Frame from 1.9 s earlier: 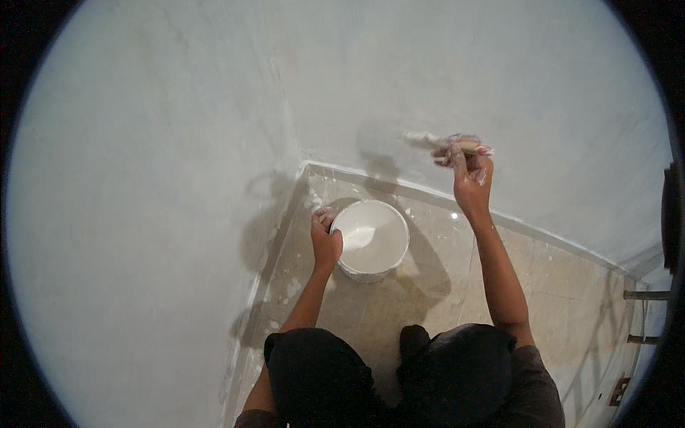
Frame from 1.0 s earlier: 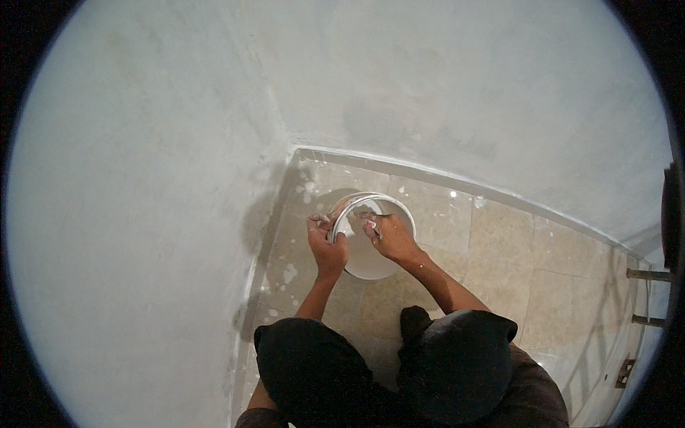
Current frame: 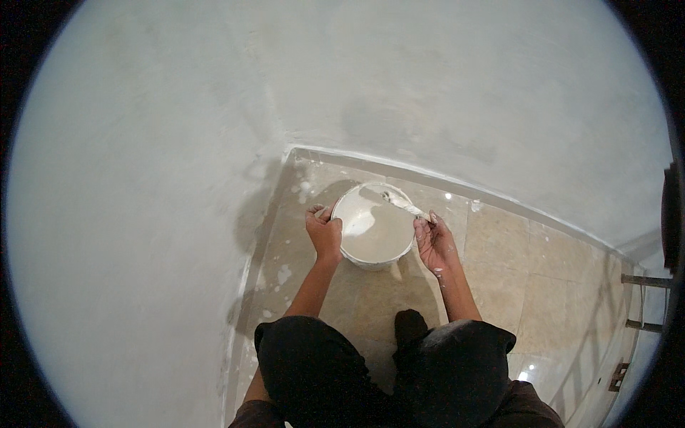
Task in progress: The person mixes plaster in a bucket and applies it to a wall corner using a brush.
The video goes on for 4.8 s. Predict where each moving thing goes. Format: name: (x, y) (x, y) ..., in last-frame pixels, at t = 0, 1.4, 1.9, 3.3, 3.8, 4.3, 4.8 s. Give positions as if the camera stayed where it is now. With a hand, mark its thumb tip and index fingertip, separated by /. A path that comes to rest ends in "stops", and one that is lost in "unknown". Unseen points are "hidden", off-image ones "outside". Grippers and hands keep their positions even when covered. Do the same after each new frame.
wooden-handled paintbrush: (407, 205) (496, 184) (496, 184) (507, 172) (496, 164) (478, 169) (473, 166)
right hand: (436, 212)/(424, 215) (497, 184)/(500, 193) (497, 181)/(500, 191) (506, 179)/(505, 187) (493, 163)/(496, 173) (477, 168)/(481, 177) (473, 164)/(479, 172)

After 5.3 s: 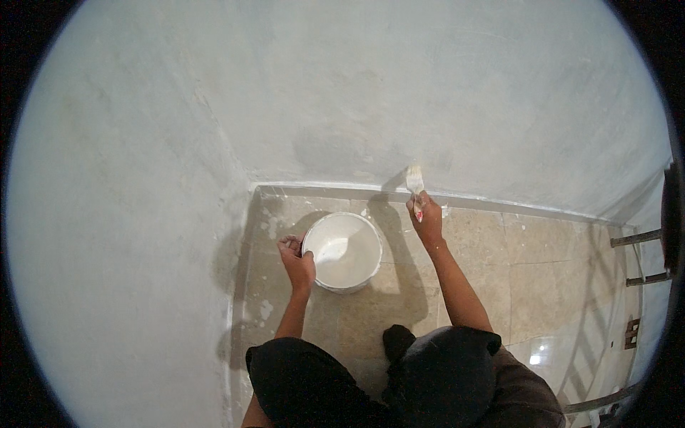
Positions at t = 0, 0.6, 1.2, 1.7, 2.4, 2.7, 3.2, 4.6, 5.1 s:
white plastic bucket: (341, 253) (343, 253) (342, 252) (344, 250) (354, 255) (351, 252) (334, 242) (317, 259) (318, 258)
wooden-handled paintbrush: (415, 189) (410, 181) (422, 165) (376, 223) (343, 249) (354, 233) (363, 226) (353, 152) (340, 169)
left hand: (308, 254)/(294, 237) (308, 254)/(294, 237) (308, 254)/(295, 237) (309, 254)/(292, 236) (320, 260)/(319, 234) (320, 256)/(318, 230) (306, 252)/(287, 237) (283, 252)/(272, 228) (285, 251)/(271, 228)
right hand: (413, 198)/(418, 197) (407, 196)/(413, 196) (424, 174)/(426, 175) (378, 225)/(372, 224) (349, 257)/(341, 247) (355, 241)/(353, 239) (393, 222)/(380, 228) (359, 158)/(353, 151) (355, 192)/(344, 183)

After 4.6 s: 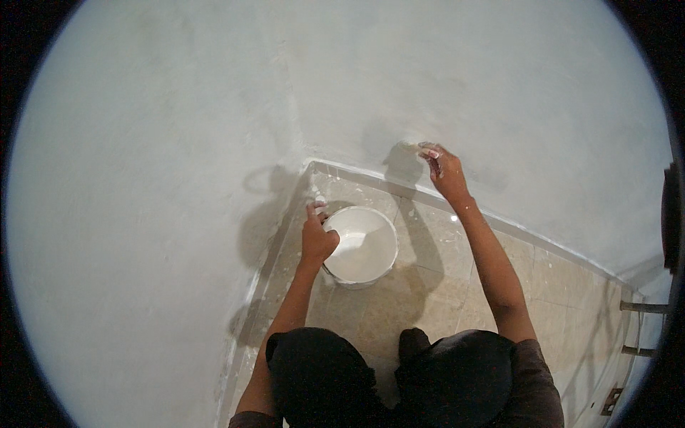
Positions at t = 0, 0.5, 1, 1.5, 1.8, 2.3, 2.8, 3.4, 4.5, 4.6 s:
wooden-handled paintbrush: (423, 151) (406, 164) (419, 179) (419, 157) (422, 155) (430, 154) (416, 191) (401, 176) (398, 112) (395, 115)
right hand: (428, 158)/(423, 150) (415, 190)/(407, 178) (427, 204)/(420, 194) (425, 170)/(422, 161) (426, 181)/(420, 171) (434, 173)/(427, 160) (421, 199)/(412, 186) (405, 194)/(400, 187) (395, 141)/(391, 133) (393, 147)/(388, 139)

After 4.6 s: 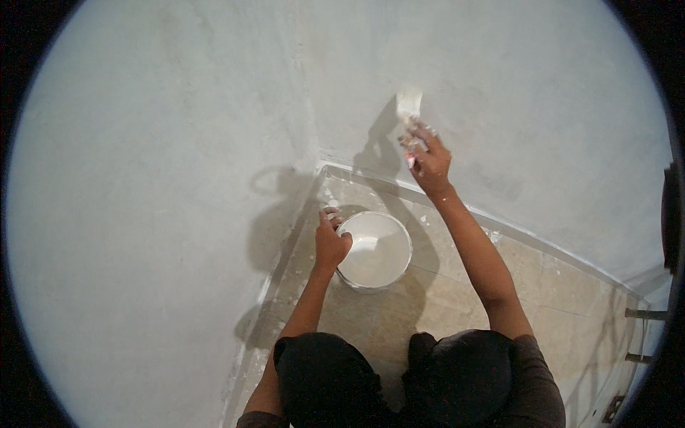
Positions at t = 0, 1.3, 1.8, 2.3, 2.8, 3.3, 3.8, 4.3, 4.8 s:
wooden-handled paintbrush: (410, 122) (400, 112) (381, 171) (383, 127) (390, 126) (392, 165) (451, 70) (419, 146) (420, 149)
right hand: (407, 154)/(403, 146) (406, 126)/(398, 116) (389, 176)/(381, 168) (390, 150)/(380, 145) (394, 138)/(388, 129) (397, 179)/(389, 174) (448, 92)/(445, 84) (425, 151)/(419, 146) (424, 166)/(421, 162)

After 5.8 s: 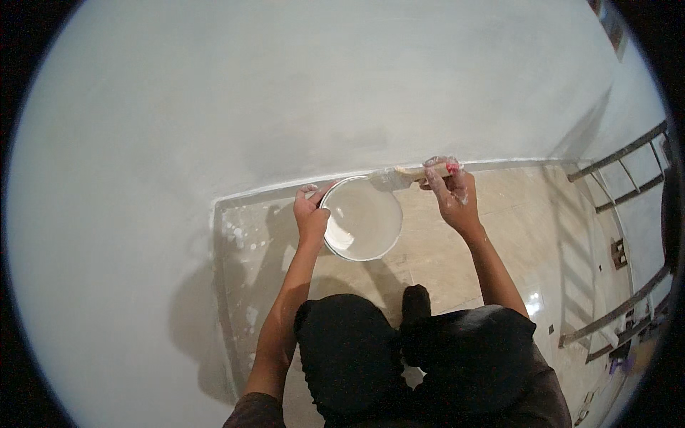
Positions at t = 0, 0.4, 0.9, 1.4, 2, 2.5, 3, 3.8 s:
white plastic bucket: (361, 218) (384, 209) (394, 197) (375, 182) (367, 189) (359, 195) (351, 199) (346, 203)
wooden-handled paintbrush: (412, 174) (386, 210) (379, 195) (407, 164) (398, 155) (393, 150) (396, 145) (387, 128)
left hand: (329, 213)/(317, 189) (355, 198)/(348, 176) (365, 183)/(358, 157) (342, 176)/(324, 150) (332, 186)/(313, 162) (326, 189)/(302, 177) (320, 188)/(301, 178) (315, 200)/(299, 190)
right hand: (428, 170)/(425, 168) (389, 217)/(389, 209) (379, 199)/(380, 197) (433, 149)/(422, 152) (423, 140)/(410, 147) (415, 144)/(407, 147) (416, 149)/(406, 147) (395, 138)/(390, 134)

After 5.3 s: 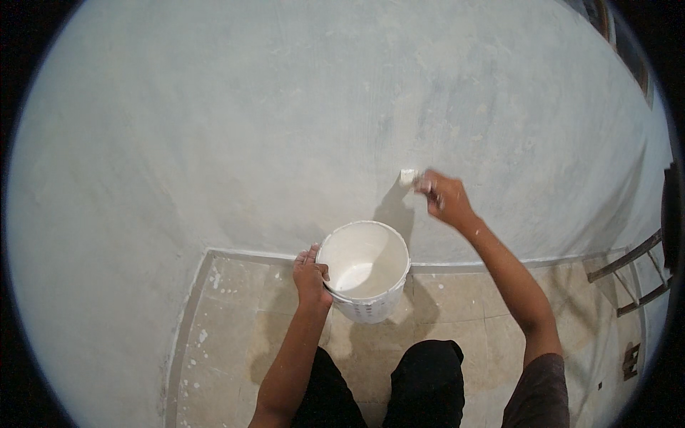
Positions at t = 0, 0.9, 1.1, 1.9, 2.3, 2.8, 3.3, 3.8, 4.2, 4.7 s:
wooden-handled paintbrush: (417, 182) (445, 110) (448, 93) (407, 138) (395, 131) (379, 199) (392, 107) (394, 102) (384, 186) (404, 55)
right hand: (428, 189)/(419, 182) (445, 123)/(440, 113) (453, 118)/(445, 106) (420, 162)/(408, 153) (401, 141)/(392, 133) (390, 204)/(382, 201) (400, 132)/(391, 127) (397, 113)/(394, 107) (392, 200)/(387, 195) (408, 77)/(401, 65)

